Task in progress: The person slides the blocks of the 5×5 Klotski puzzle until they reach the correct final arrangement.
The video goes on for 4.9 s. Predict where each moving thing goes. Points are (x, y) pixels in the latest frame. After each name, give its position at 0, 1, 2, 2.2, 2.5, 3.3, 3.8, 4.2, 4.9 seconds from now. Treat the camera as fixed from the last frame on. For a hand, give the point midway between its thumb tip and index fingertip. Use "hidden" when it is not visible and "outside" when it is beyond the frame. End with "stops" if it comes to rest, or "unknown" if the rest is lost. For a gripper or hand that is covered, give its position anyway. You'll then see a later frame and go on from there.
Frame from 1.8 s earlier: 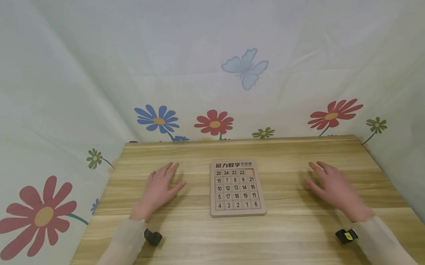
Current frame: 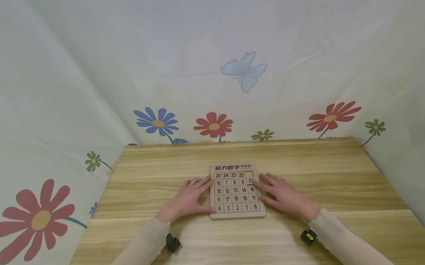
wooden tile number 11: (254, 198) (254, 198) (254, 198) (254, 198) (254, 198) (254, 197) (252, 190) stops
wooden tile number 6: (256, 207) (256, 207) (256, 207) (256, 207) (256, 207) (256, 207) (256, 207) (256, 207) (254, 198)
right hand: (251, 187) (251, 192) (250, 190) (252, 197) (254, 202) (254, 201) (252, 194) (254, 206) (255, 202)

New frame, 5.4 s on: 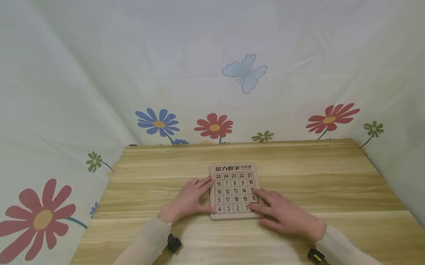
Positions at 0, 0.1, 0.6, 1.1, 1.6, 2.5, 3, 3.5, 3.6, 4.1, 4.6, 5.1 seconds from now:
wooden tile number 2: (238, 208) (238, 208) (238, 208) (238, 208) (238, 208) (246, 208) stops
wooden tile number 3: (228, 208) (228, 208) (228, 208) (228, 208) (228, 208) (228, 208) (231, 209) (238, 208) stops
wooden tile number 4: (220, 209) (220, 209) (220, 209) (220, 209) (220, 209) (220, 209) (220, 209) (220, 209) (220, 209) (220, 209) (220, 209) (229, 208)
right hand: (249, 211) (250, 211) (249, 214) (253, 212) (239, 213) (237, 214) (235, 216) (242, 214) (239, 214) (235, 215) (224, 214) (233, 214)

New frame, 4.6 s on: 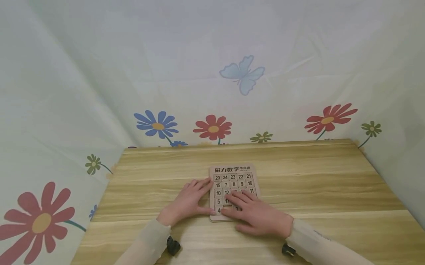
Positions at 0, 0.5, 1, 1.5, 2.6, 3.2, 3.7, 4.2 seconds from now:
wooden tile number 4: (219, 211) (228, 210) stops
wooden tile number 5: (218, 202) (218, 202) (218, 202) (218, 202) (219, 210) stops
right hand: (224, 216) (232, 215) (224, 215) (221, 216) (219, 213) (217, 200) (219, 209) (217, 198)

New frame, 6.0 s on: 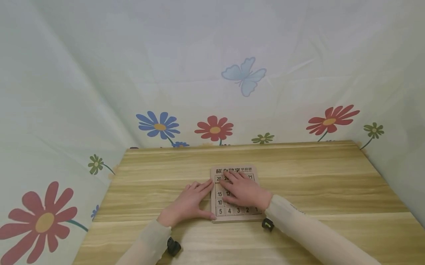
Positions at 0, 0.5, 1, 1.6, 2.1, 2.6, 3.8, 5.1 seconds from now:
right hand: (216, 188) (216, 187) (217, 193) (219, 187) (216, 187) (230, 185) (237, 184) (244, 182)

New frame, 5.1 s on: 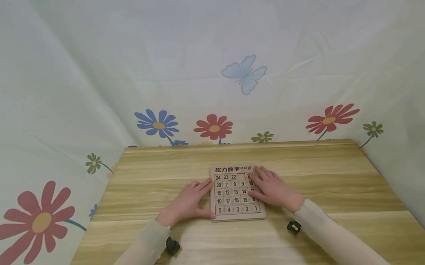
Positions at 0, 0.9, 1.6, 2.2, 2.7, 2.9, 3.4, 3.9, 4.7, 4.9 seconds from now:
right hand: (244, 181) (239, 185) (247, 186) (245, 181) (250, 194) (251, 194) (249, 187) (251, 196) (253, 201) (252, 202)

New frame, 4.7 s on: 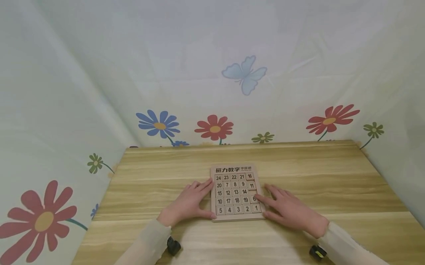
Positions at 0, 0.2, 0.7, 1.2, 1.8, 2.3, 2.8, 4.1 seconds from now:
wooden tile number 1: (256, 208) (256, 208) (256, 208) (256, 208) (255, 200) (254, 199) (254, 199) hidden
wooden tile number 2: (247, 208) (247, 208) (247, 208) (247, 208) (247, 208) (248, 208) (256, 208) hidden
right hand: (253, 202) (253, 202) (251, 201) (250, 201) (253, 206) (248, 212) (255, 212) (242, 214)

